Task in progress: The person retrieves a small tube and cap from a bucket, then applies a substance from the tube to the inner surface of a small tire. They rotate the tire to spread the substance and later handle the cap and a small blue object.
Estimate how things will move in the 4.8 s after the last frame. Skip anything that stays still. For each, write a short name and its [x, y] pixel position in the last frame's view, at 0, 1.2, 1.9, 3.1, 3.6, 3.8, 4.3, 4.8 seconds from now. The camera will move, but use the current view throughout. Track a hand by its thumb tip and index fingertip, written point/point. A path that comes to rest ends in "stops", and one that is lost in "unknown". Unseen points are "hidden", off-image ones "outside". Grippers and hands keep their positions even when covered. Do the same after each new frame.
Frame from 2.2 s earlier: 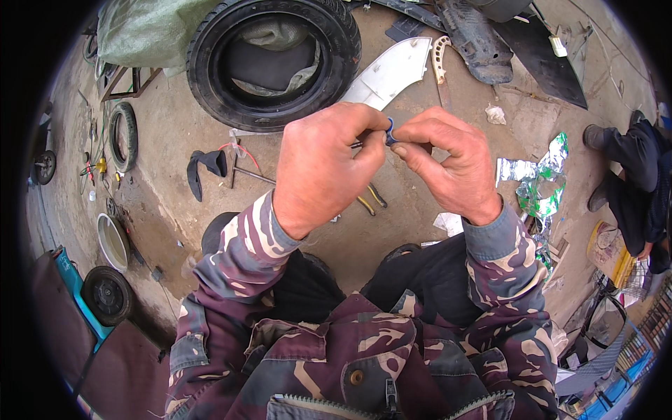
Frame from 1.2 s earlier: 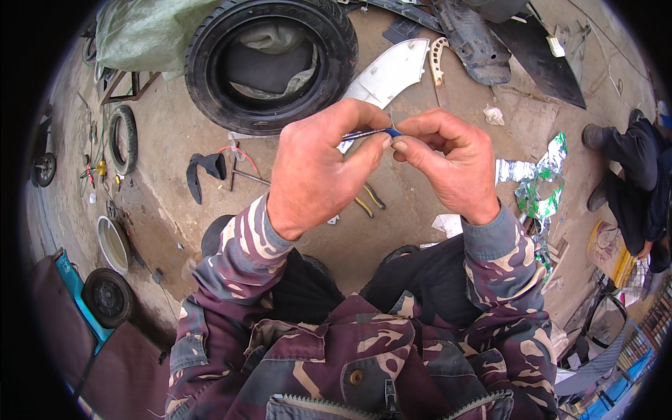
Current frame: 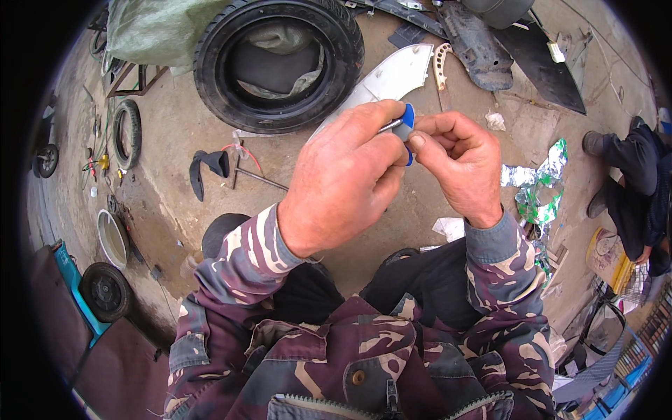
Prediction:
gray mushroom tire patch plug: [404, 131] [402, 135] [393, 136] [389, 138] [377, 121] [389, 128] [401, 140] [415, 132]
small blue and white glue tube: hidden hidden hidden [333, 148] [333, 148] [339, 145] [347, 141] [351, 139]
blue backing film: [407, 115] [403, 128] [394, 134] hidden [392, 140] stops
left hand: [392, 164]/[396, 155] [386, 147]/[394, 135] [380, 145]/[381, 139] [364, 124]/[378, 125] [358, 111]/[367, 113] [378, 120]/[378, 125] [393, 127]/[395, 134] [349, 143]/[339, 141]
right hand: [412, 139]/[410, 128] [407, 157]/[408, 145] [400, 158]/[403, 148] [412, 144]/[403, 139] [414, 142]/[417, 117] [411, 156]/[407, 131] [413, 156]/[407, 143] [427, 137]/[425, 125]

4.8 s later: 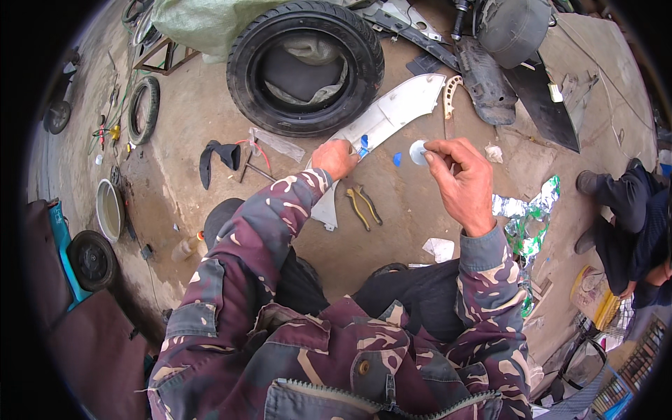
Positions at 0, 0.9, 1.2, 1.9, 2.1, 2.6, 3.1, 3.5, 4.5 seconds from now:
gray mushroom tire patch plug: [419, 152] [410, 144] [406, 143] [402, 140] [403, 144] [400, 140] [396, 160] stops
small blue and white glue tube: [359, 153] [369, 129] [380, 138] [379, 154] [382, 153] [376, 148] [376, 153] stops
green tube cap: hidden [392, 145] [403, 154] [405, 160] [405, 162] [404, 165] [399, 180] [399, 182] [400, 176]
left hand: [356, 156]/[347, 154] [378, 133]/[379, 129] [390, 146]/[388, 138] [385, 153]/[385, 156] [389, 154]/[387, 152] [381, 149]/[379, 151] [381, 159]/[377, 151] [380, 161]/[378, 152] [378, 165]/[374, 155]
right hand: [429, 158]/[428, 147] [420, 160]/[413, 153] [406, 162]/[408, 159] [405, 166]/[406, 158] [406, 165]/[408, 160] [406, 172]/[407, 162] [406, 187]/[404, 179] [404, 189]/[403, 180] [403, 181]/[404, 172]

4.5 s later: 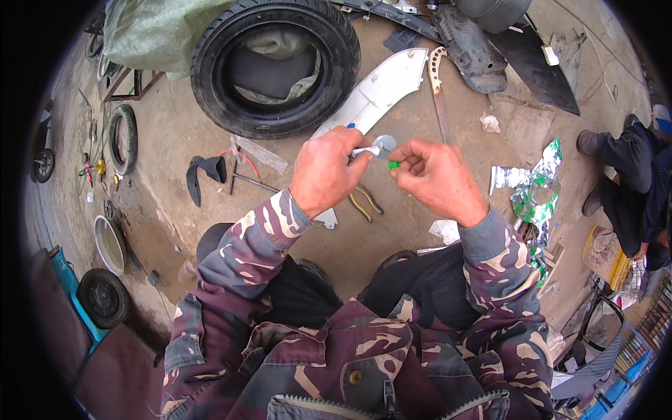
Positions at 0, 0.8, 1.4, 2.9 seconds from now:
gray mushroom tire patch plug: [384, 146] [386, 145] [387, 146] [386, 122]
left hand: [368, 157]/[362, 147] [365, 152]/[361, 143] [366, 152]/[363, 141] [376, 145]/[376, 141]
right hand: [398, 171]/[398, 161] [397, 170]/[397, 160] [400, 173]/[398, 163] [394, 145]/[399, 147]

